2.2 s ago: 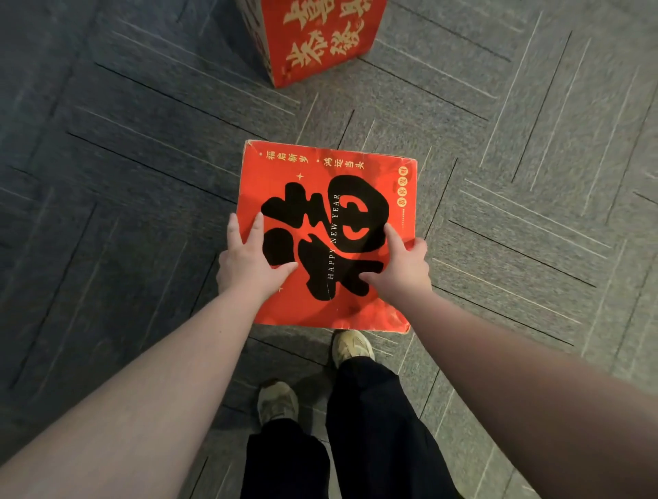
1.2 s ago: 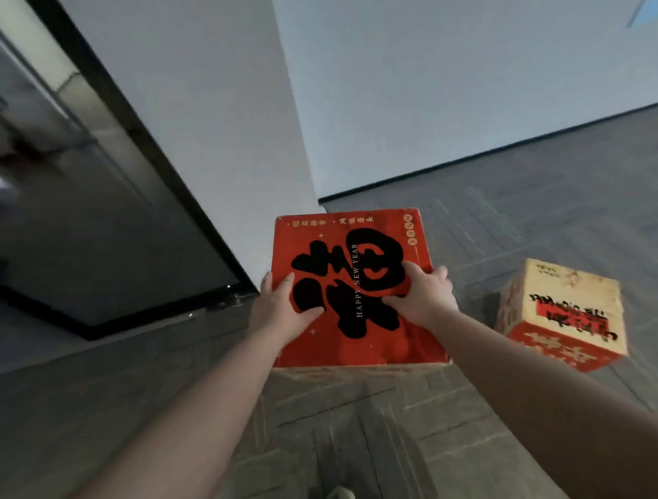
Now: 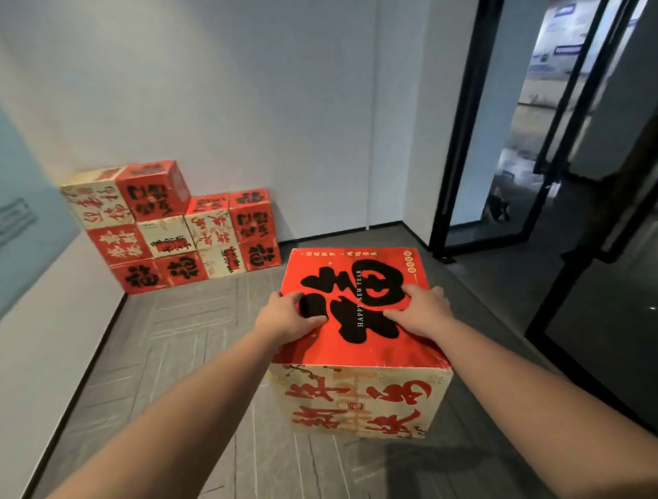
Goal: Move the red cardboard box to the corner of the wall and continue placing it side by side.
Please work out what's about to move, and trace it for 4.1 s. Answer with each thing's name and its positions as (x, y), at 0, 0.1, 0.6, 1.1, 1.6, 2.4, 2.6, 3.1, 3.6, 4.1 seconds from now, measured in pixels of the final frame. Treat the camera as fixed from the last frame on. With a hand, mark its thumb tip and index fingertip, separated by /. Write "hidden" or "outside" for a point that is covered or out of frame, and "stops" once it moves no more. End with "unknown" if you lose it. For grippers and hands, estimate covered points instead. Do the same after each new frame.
red cardboard box with black 福 character: (358, 334) (325, 310) (261, 230) (211, 184) (207, 157) (197, 145) (199, 149) (201, 156) stops
left hand: (328, 315)/(305, 293) (300, 300)/(279, 283) (241, 231)/(224, 231) (198, 186)/(187, 186) (196, 158)/(186, 158) (190, 149)/(183, 148) (191, 154)/(185, 153) (194, 162)/(187, 161) (193, 167)/(186, 166) (192, 167)/(185, 166)
right hand: (384, 310)/(403, 285) (351, 291)/(369, 270) (274, 218)/(284, 208) (226, 178)/(237, 174) (218, 154)/(226, 151) (211, 147)/(218, 144) (212, 152)/(219, 149) (213, 160)/(219, 158) stops

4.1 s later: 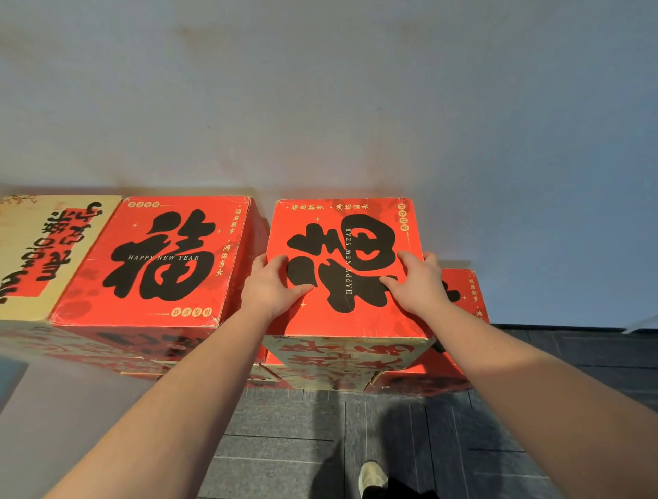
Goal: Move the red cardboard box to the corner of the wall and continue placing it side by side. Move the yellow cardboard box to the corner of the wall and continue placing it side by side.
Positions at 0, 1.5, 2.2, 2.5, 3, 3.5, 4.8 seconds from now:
red cardboard box with black 福 character: (345, 282) (313, 279) (317, 284) (325, 287) (316, 311) hidden hidden
left hand: (312, 283)/(285, 255) (275, 289)/(250, 262) (282, 288)/(259, 261) (295, 271)/(273, 245) (478, 368)/(458, 311) unknown
right hand: (382, 275)/(400, 249) (349, 271)/(367, 246) (352, 275)/(373, 243) (361, 270)/(376, 246) (571, 450)/(608, 429) unknown

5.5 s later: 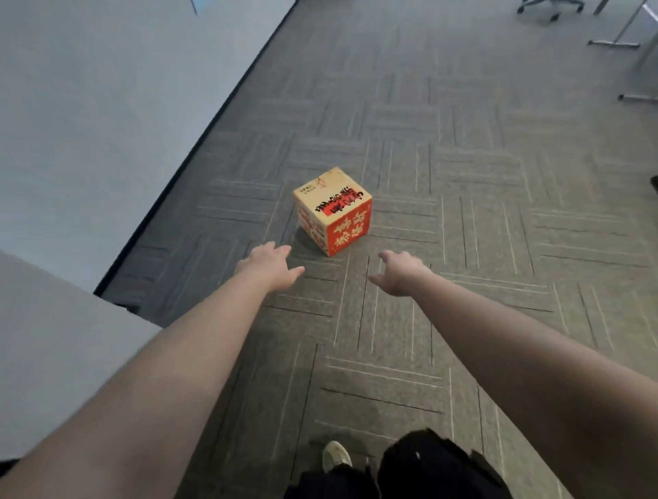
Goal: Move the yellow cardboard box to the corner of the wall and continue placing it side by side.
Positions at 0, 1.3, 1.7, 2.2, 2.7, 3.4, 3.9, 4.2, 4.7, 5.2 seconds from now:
yellow cardboard box with calligraphy and blossoms: (333, 210) (333, 210) (333, 210) (340, 212) (437, 165) outside outside hidden hidden hidden
left hand: (304, 267)/(287, 246) (326, 175)/(329, 165) (325, 191)/(328, 176) (332, 189)/(337, 176) (423, 135)/(437, 115) outside unknown
right hand: (366, 276)/(381, 256) (337, 185)/(357, 184) (337, 202)/(358, 200) (346, 205)/(365, 207) (440, 158)/(470, 161) outside unknown

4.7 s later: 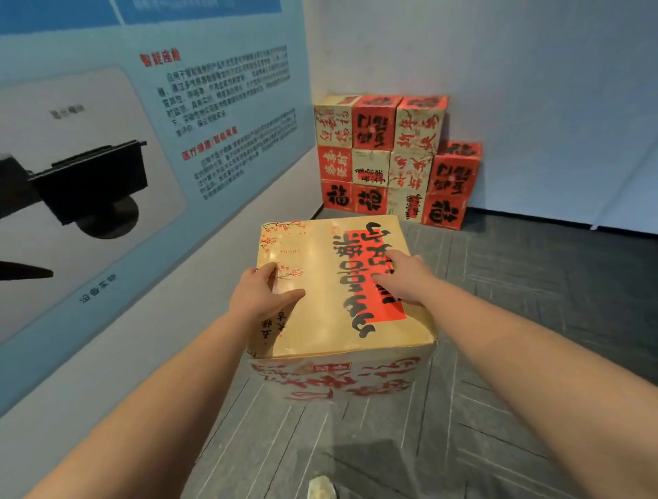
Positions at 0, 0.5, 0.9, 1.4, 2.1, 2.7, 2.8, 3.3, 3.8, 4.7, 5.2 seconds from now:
yellow cardboard box with calligraphy and blossoms: (339, 303) (400, 197) (434, 159) (460, 127) (497, 107) (492, 99) (490, 100) (484, 108) (482, 109) (475, 107) (471, 107)
left hand: (305, 288)/(273, 261) (381, 180)/(366, 167) (419, 147)/(404, 138) (449, 114)/(440, 109) (486, 97)/(475, 93) (481, 93)/(473, 90) (480, 93)/(471, 90) (474, 104)/(464, 102) (472, 105)/(462, 102) (466, 105)/(459, 102) (461, 104)/(455, 101)
right hand: (377, 274)/(384, 258) (428, 184)/(441, 179) (455, 147)/(465, 144) (480, 118)/(491, 117) (514, 99)/(523, 96) (508, 94)/(516, 91) (505, 95)/(513, 92) (498, 105)/(503, 102) (497, 105)/(501, 102) (488, 105)/(493, 102) (483, 106)/(489, 102)

